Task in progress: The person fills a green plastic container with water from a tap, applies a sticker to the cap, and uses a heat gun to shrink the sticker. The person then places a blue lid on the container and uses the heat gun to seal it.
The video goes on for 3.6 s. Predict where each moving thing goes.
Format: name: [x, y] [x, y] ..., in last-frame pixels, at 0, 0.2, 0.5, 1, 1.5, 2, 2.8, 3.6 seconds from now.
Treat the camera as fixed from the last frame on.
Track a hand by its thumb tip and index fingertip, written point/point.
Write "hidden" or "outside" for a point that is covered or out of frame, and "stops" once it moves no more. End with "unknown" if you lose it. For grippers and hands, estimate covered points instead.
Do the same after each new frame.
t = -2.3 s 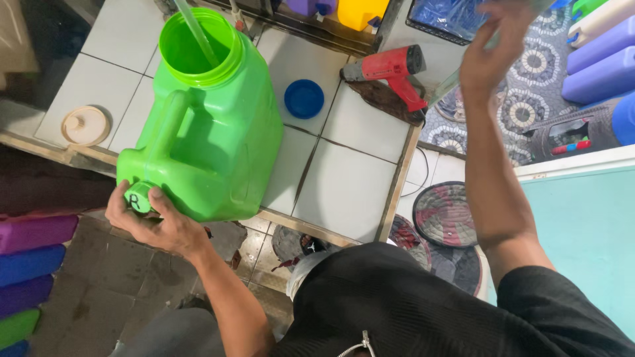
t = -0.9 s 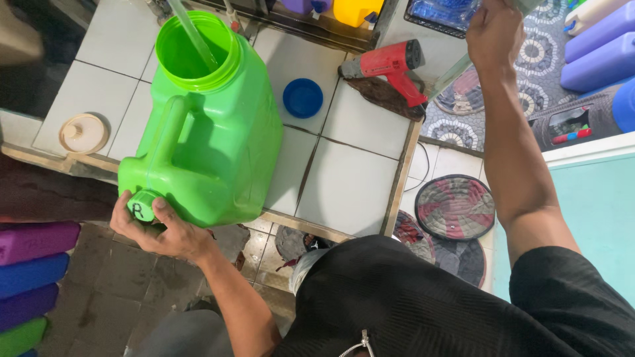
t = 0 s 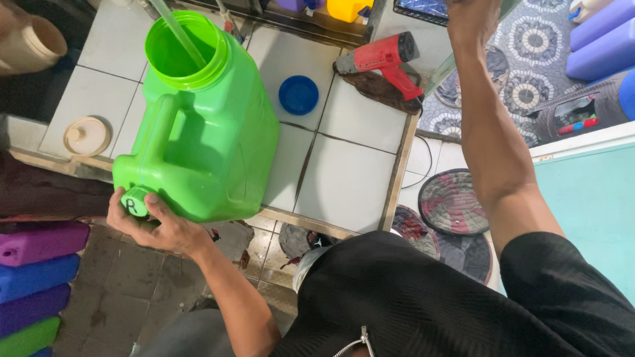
blue shrink seal sticker: hidden hidden hidden [319, 163] [268, 204] [129, 214] [120, 208] [120, 210]
left hand: [147, 198]/[125, 191] [137, 201]/[112, 194] [146, 204]/[104, 202] [320, 206]/[291, 175] [273, 216]/[258, 207] [147, 215]/[131, 208] [124, 208]/[120, 202] [115, 212]/[131, 206]

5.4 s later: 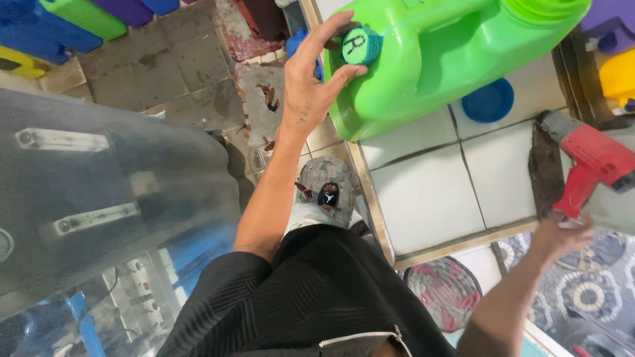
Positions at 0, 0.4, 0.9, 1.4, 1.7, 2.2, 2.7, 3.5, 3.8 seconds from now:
green plastic water container: [442, 58] [442, 58] [446, 47] [407, 41] [399, 48] [416, 50] stops
red heat gun: [593, 156] [605, 153] outside [496, 114] [428, 61] [415, 130] [472, 183] [472, 222] [455, 229]
left hand: [364, 69]/[345, 13] [364, 74]/[334, 9] [370, 76]/[342, 13] [370, 72]/[339, 9] [373, 72]/[337, 5] [321, 64]/[294, 22] [369, 71]/outside [324, 62]/[324, 8] [328, 73]/[360, 17]
right hand: [560, 210]/[593, 206] [566, 168]/[602, 167] outside [591, 144]/[626, 124] [580, 100]/[610, 69] [583, 142]/[607, 116] [614, 159]/outside [528, 176]/[607, 176] [497, 188]/[581, 185]

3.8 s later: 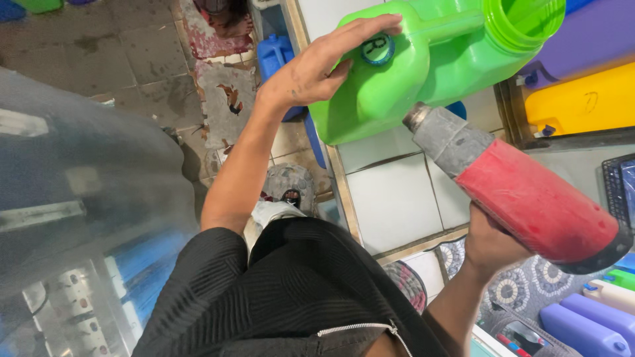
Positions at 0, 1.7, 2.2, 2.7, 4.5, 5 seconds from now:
green plastic water container: [432, 61] [445, 81] hidden hidden [428, 66] [433, 68]
red heat gun: [521, 193] [565, 238] [540, 170] [527, 164] stops
left hand: [341, 71]/[387, 21] [355, 13]/[363, 29] unknown
right hand: [477, 187]/[544, 184] [531, 253]/[548, 253] [518, 177]/[528, 186] [510, 170]/[518, 183] [508, 170]/[522, 174] [508, 170]/[522, 176]

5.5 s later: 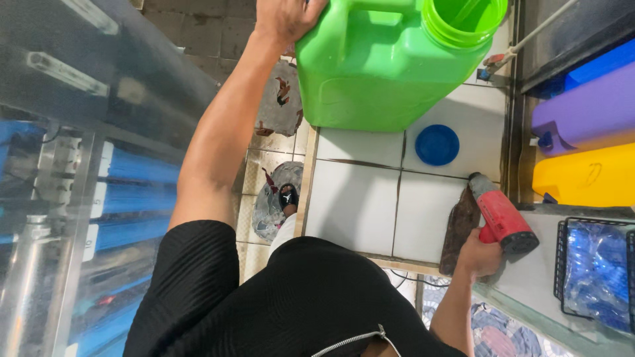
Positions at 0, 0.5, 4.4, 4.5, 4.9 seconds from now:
red heat gun: [502, 217] [497, 213] [483, 178] stops
right hand: [479, 222]/[495, 236] [478, 224]/[489, 239] [455, 238]/[460, 232] [451, 207]/[455, 198] [504, 58]/[513, 47]

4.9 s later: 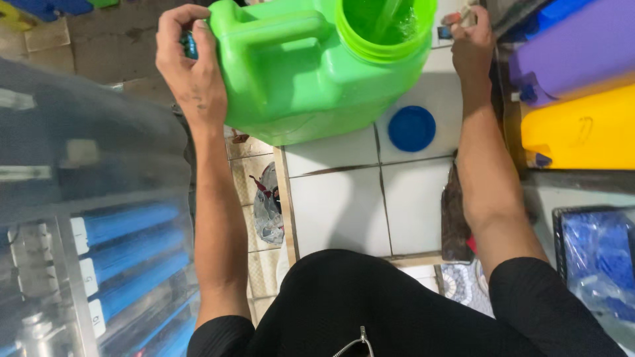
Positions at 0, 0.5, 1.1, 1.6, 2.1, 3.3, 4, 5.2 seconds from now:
red tap handle: [454, 20] outside hidden hidden hidden hidden hidden hidden
right hand: [458, 17]/[465, 1] outside outside [446, 9]/[449, 10] [442, 25]/[448, 19] [423, 31]/outside [415, 47]/outside [415, 99]/[441, 54]

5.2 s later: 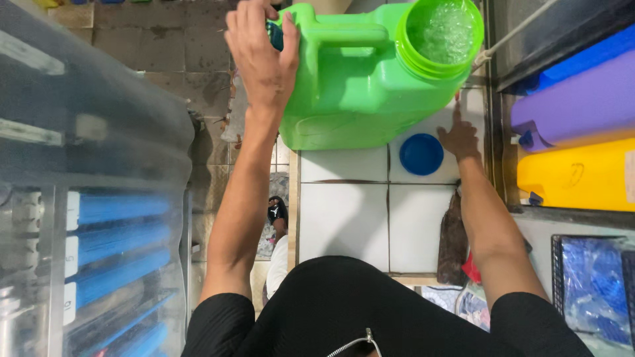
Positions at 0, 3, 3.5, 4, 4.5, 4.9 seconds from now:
green plastic water container: [375, 74] hidden [363, 112] [361, 110] [362, 104] [348, 99]
round blue lid: [421, 154] [433, 97] [434, 95] [430, 89] [444, 81] [442, 82]
right hand: [430, 130]/[457, 94] [408, 104]/[414, 64] [414, 129]/[408, 77] [408, 103]/[423, 74] [457, 107]/[446, 84] [420, 102]/[411, 86]

